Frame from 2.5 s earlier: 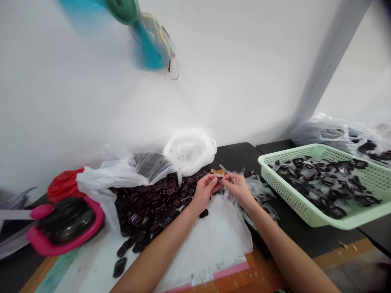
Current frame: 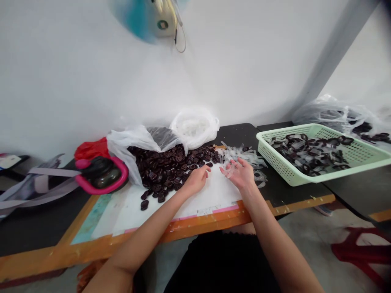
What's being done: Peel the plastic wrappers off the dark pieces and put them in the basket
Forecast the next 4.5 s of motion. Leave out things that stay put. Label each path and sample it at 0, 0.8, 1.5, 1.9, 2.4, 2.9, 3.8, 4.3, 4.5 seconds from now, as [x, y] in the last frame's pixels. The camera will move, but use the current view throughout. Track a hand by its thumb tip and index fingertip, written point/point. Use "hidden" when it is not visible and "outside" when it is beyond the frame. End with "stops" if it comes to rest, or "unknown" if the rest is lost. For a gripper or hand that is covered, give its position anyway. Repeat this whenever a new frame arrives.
dark plastic piece: hidden [201, 176] [204, 180] [203, 179] [202, 178] [206, 176] [209, 172] [211, 173] [213, 175]
translucent plastic strip: [230, 170] [215, 174] [219, 171] [221, 171] [221, 172] [215, 177] [215, 180] [218, 180] [219, 180]
left hand: [207, 173]/[212, 172] [213, 176]/[210, 179] [216, 181]/[212, 184] [204, 175]/[206, 172] [207, 171]/[207, 173] [210, 177]/[213, 175] [212, 175]/[212, 172] [213, 177]/[212, 172] [214, 179]/[216, 173]

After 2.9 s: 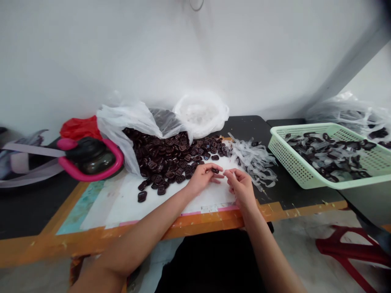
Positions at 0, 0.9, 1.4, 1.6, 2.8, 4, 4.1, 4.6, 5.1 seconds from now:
dark plastic piece: [215, 171] [219, 167] [221, 168] [224, 171] [225, 173] [227, 173] [226, 173] stops
translucent plastic strip: [225, 173] [225, 176] [229, 176] [230, 177] [231, 178] [232, 185] [233, 184] [233, 185] [230, 181]
left hand: [218, 172]/[222, 170] [222, 170]/[221, 167] [223, 173]/[221, 167] [225, 175]/[225, 169] [225, 177]/[226, 170] [225, 177]/[225, 173] [225, 177]/[225, 172] [225, 177]/[225, 171] [223, 173]/[222, 174]
right hand: [226, 172]/[226, 177] [227, 172]/[228, 181] [229, 173]/[231, 181] [230, 172]/[234, 182] [231, 175]/[233, 179] [229, 175]/[231, 180] [229, 176]/[230, 180] stops

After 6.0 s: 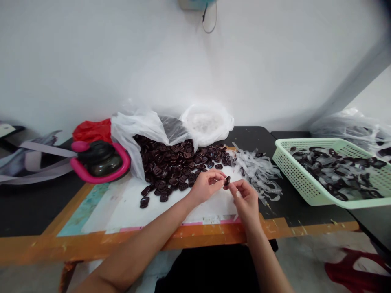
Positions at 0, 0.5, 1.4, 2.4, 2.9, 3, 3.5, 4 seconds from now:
dark plastic piece: [227, 182] [227, 181] [229, 183] [226, 183] [227, 191] [225, 192] [227, 186] [228, 184]
left hand: [225, 183]/[225, 184] [230, 186]/[227, 179] [232, 188]/[229, 183] [225, 187]/[225, 187] [221, 183]/[221, 185] [221, 182]/[221, 183] [227, 181]/[227, 181] [229, 184]/[229, 178]

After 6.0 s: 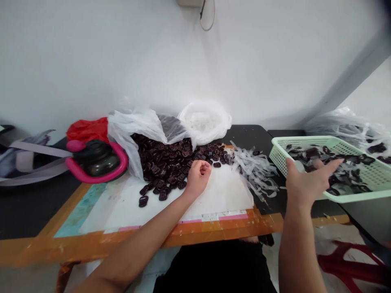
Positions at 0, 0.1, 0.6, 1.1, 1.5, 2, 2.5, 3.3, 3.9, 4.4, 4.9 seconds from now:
dark plastic piece: hidden [205, 173] [213, 177] [212, 172] [207, 176] hidden hidden [217, 184] [218, 175] stops
translucent plastic strip: hidden hidden [243, 193] [231, 186] [225, 177] [228, 176] [228, 179] [233, 181] [226, 182] [222, 180] [221, 180]
left hand: [210, 169]/[211, 169] [210, 173]/[211, 170] [212, 176]/[218, 176] [225, 182]/[227, 180] [221, 176]/[218, 180] [221, 175]/[217, 181] [222, 176]/[222, 181] [223, 178]/[224, 180] [219, 172]/[221, 170] stops
right hand: [285, 161]/[332, 158] [289, 159]/[342, 158] [242, 175]/[235, 173] [233, 172]/[224, 171] [231, 175]/[224, 176] [231, 182]/[227, 171] [229, 183]/[226, 179] [241, 178]/[240, 179] [227, 181]/[225, 185] [222, 180]/[220, 186] [219, 180]/[218, 185]

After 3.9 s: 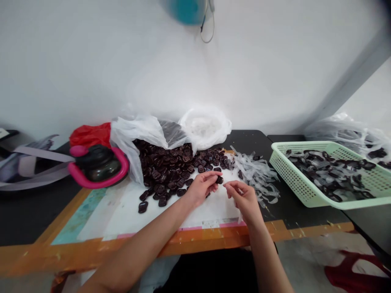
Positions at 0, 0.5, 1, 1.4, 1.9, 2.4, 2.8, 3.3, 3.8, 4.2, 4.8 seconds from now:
dark plastic piece: [219, 180] [218, 182] [217, 181] [218, 181] [222, 179] [221, 178] [223, 181] [224, 175] [222, 179] [220, 180] [229, 180]
translucent plastic strip: [227, 186] [223, 185] [222, 185] [223, 185] [227, 184] [227, 186] [228, 183] [230, 179] [229, 183] [229, 183] [237, 189]
left hand: [220, 177]/[222, 175] [221, 179]/[223, 178] [219, 177]/[222, 176] [219, 178]/[220, 178] [222, 180]/[225, 178] [221, 181]/[221, 182] [220, 179]/[221, 183] [226, 182]/[225, 176] [222, 183]/[221, 174] [227, 189]/[224, 176] [228, 193]/[231, 179]
right hand: [227, 186]/[226, 190] [223, 185]/[221, 191] [220, 185]/[219, 190] [224, 186]/[223, 190] [227, 187]/[227, 191] [226, 186]/[225, 186] [222, 187]/[220, 182] [228, 177]/[227, 176] [228, 181]/[225, 181] [227, 183]/[225, 181] [239, 182]/[237, 186]

